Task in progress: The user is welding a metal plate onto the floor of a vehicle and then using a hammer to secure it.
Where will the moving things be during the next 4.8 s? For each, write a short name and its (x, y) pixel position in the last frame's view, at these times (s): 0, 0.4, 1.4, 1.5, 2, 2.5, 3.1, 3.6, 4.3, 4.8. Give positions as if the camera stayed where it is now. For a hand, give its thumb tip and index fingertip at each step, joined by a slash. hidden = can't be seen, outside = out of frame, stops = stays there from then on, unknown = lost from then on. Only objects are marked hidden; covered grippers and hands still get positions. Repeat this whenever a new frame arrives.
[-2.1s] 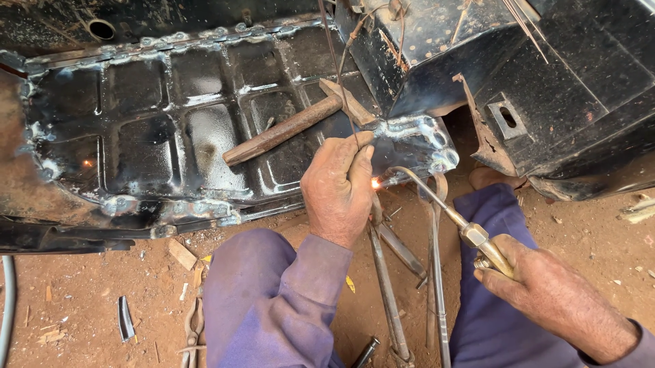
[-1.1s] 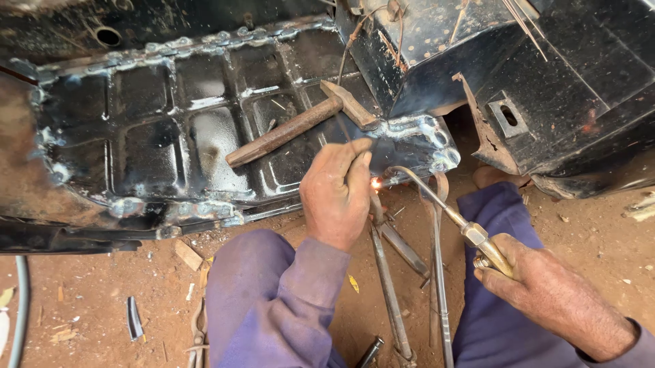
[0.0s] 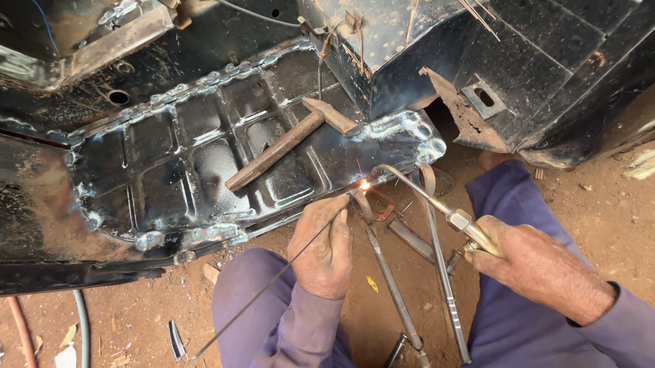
thin metal filler rod: (276, 277) (288, 265) (284, 264) (286, 262) (285, 262) (287, 261) (277, 274) (279, 273) (281, 269) (282, 269)

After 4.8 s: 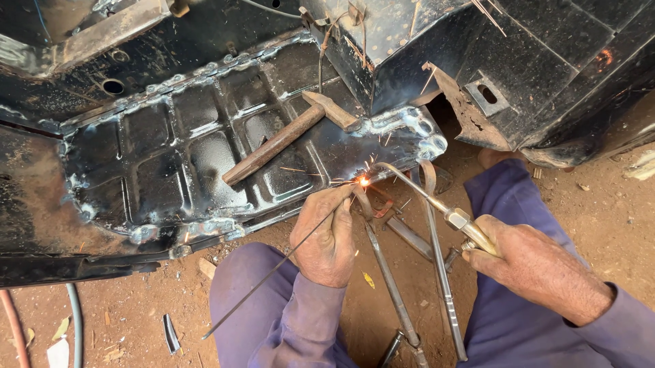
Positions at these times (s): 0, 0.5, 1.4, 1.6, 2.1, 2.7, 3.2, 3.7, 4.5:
thin metal filler rod: (280, 263) (284, 256) (286, 250) (289, 248) (295, 248) (293, 254) (295, 252) (297, 248) (295, 245)

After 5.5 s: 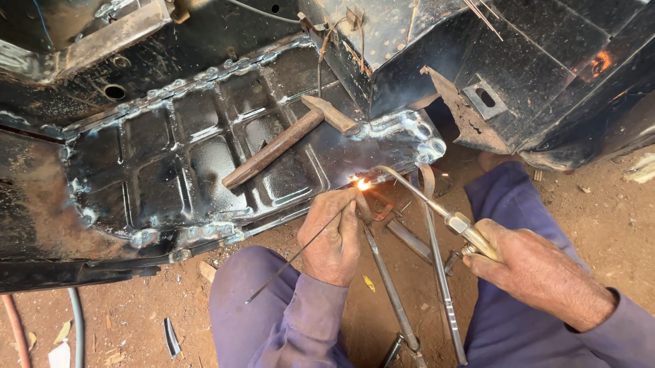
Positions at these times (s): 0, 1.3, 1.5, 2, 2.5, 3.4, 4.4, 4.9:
thin metal filler rod: (302, 249) (312, 245) (312, 243) (315, 241) (319, 241) (304, 250) (301, 244) (295, 243)

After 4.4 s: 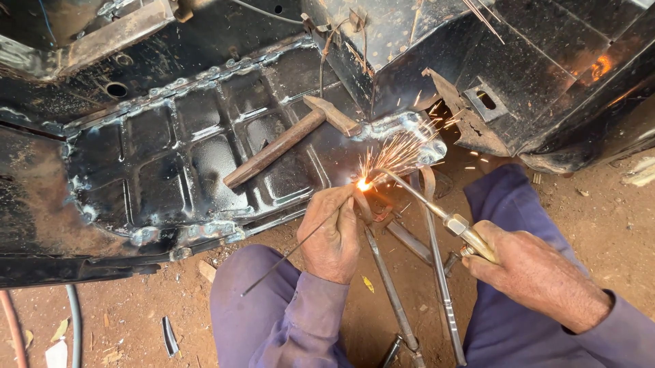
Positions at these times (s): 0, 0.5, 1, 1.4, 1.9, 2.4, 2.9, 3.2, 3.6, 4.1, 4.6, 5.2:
thin metal filler rod: (301, 243) (295, 243) (290, 235) (300, 242) (289, 242) (295, 234) (294, 238) (294, 231) (302, 229) (304, 228) (307, 229) (310, 228)

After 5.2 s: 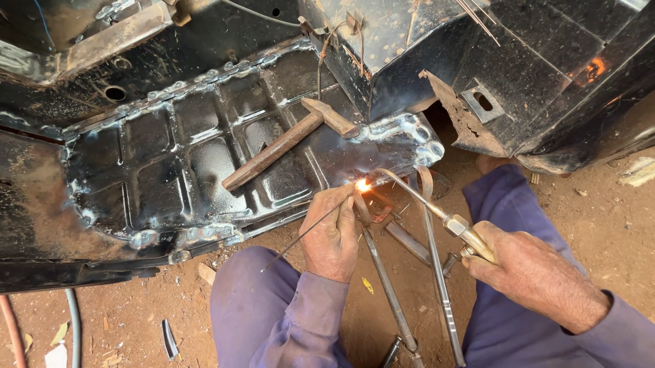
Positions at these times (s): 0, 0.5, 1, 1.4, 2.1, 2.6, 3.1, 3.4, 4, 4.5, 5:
brass gas welding torch: (456, 225) (456, 225) (456, 225) (457, 225) (454, 225) (454, 224) (456, 225) (455, 225) (453, 206) (412, 222) (409, 220)
thin metal filler rod: (309, 229) (311, 228) (310, 228) (312, 228) (306, 236) (307, 236) (300, 247) (300, 254) (243, 312) (267, 321) (276, 330)
left hand: (352, 201)/(355, 187) (349, 200)/(352, 188) (351, 200)/(354, 186) (352, 200)/(355, 188) (348, 199)/(350, 187) (347, 199)/(349, 186) (343, 200)/(345, 186) (334, 200)/(332, 184) (251, 285)/(252, 266) (280, 285)/(284, 272) (282, 285)/(281, 265)
right hand: (464, 263)/(480, 248) (464, 262)/(478, 246) (464, 263)/(481, 249) (465, 263)/(479, 244) (464, 262)/(478, 245) (463, 262)/(479, 247) (463, 260)/(478, 242) (469, 262)/(478, 240) (469, 251)/(484, 239) (424, 260)/(439, 242) (421, 256)/(440, 245)

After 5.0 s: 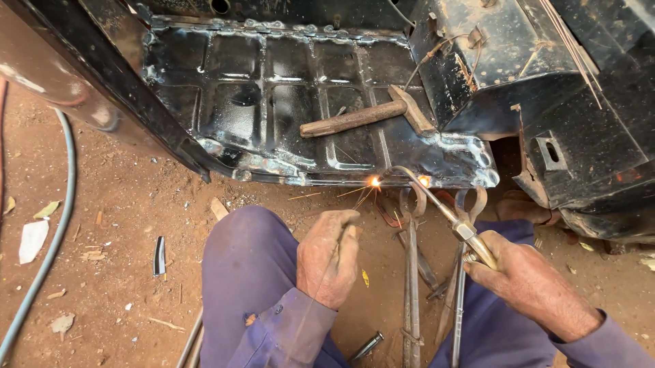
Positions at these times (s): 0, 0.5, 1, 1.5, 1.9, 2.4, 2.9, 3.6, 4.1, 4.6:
thin metal filler rod: (327, 268) (317, 259) (309, 268) (309, 267) (307, 261) (310, 255) stops
left hand: (350, 231)/(354, 214) (346, 223)/(352, 209) (341, 225)/(344, 212) stops

